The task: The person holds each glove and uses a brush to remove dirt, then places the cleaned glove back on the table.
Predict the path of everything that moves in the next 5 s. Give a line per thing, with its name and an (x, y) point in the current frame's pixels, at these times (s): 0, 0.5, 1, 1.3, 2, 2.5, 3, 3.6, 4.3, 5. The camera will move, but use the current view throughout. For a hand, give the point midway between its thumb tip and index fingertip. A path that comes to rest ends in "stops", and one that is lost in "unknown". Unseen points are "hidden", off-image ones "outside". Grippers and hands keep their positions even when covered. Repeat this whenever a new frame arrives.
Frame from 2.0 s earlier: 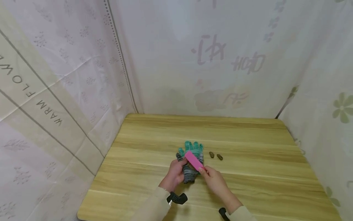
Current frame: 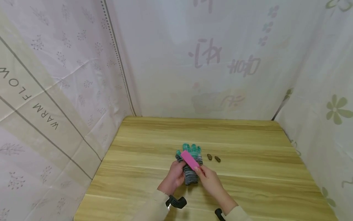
right hand: (202, 171) (204, 172) (205, 172) (206, 173) (207, 175) (203, 172) (204, 175) (208, 176) (207, 170) (209, 168)

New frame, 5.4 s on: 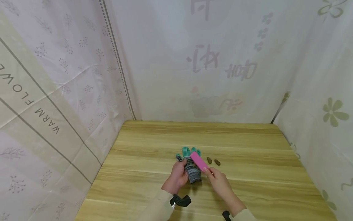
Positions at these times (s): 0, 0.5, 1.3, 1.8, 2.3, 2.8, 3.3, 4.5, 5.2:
pink brush: (200, 163) (199, 158) (204, 160) (206, 161) (204, 155) (208, 158) (211, 160) (210, 158) (213, 158)
grey striped knit glove: (192, 169) (197, 167) stops
left hand: (192, 158) (199, 155) stops
right hand: (211, 172) (207, 166) (214, 166) (218, 165) (216, 162) (220, 161) (222, 164) (221, 163) (226, 167)

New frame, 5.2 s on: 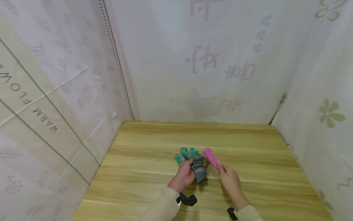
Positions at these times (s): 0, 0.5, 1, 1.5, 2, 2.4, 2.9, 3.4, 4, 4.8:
pink brush: (212, 159) (207, 159) (212, 161) (216, 161) (205, 161) (211, 160) (213, 161) (214, 162) (214, 163) (216, 161)
brown dirt lump: (205, 163) (204, 165) (207, 162) (203, 162) (205, 162) (206, 162) (208, 163) (210, 165) (211, 165) (211, 159)
right hand: (225, 167) (219, 166) (225, 168) (228, 170) (217, 168) (221, 168) (223, 170) stops

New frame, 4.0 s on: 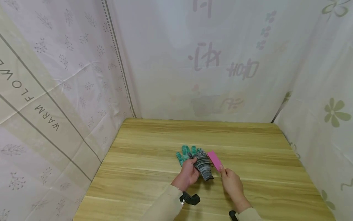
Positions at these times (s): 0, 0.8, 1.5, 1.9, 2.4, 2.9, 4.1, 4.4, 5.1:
pink brush: (216, 161) (218, 160) (209, 160) (201, 164) (200, 164) (203, 161) (208, 159) (211, 159) (212, 160)
grey striped knit glove: (203, 165) (200, 167) (201, 173) (204, 177) stops
brown dirt lump: (212, 163) (213, 157) (214, 152) stops
left hand: (204, 156) (202, 158) (205, 163) (206, 165) (207, 165) (208, 176) (207, 170) (204, 168) (204, 168)
right hand: (227, 171) (226, 171) (216, 172) (209, 176) (207, 177) (210, 174) (215, 174) (217, 174) (218, 174)

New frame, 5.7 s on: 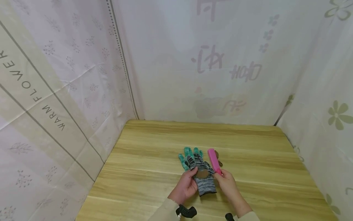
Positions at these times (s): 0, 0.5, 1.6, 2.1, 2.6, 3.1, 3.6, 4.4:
pink brush: (215, 161) (215, 161) (209, 161) (198, 162) (198, 165) (198, 166) (201, 165) (202, 160)
grey striped knit glove: (204, 176) (204, 177) (200, 170) (199, 173) (199, 174) (198, 172) (195, 168) (198, 171)
left hand: (203, 166) (205, 166) (199, 161) (202, 162) (201, 163) (199, 162) (196, 159) (201, 161)
right hand: (220, 175) (222, 176) (217, 174) (207, 172) (206, 174) (209, 175) (211, 173) (210, 168)

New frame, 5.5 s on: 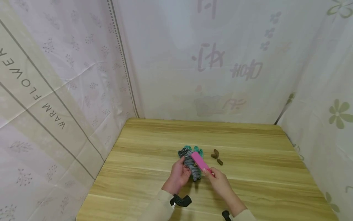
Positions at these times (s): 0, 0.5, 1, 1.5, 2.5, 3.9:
grey striped knit glove: (191, 164) (191, 166) (196, 170) (193, 167) (191, 165) (190, 163)

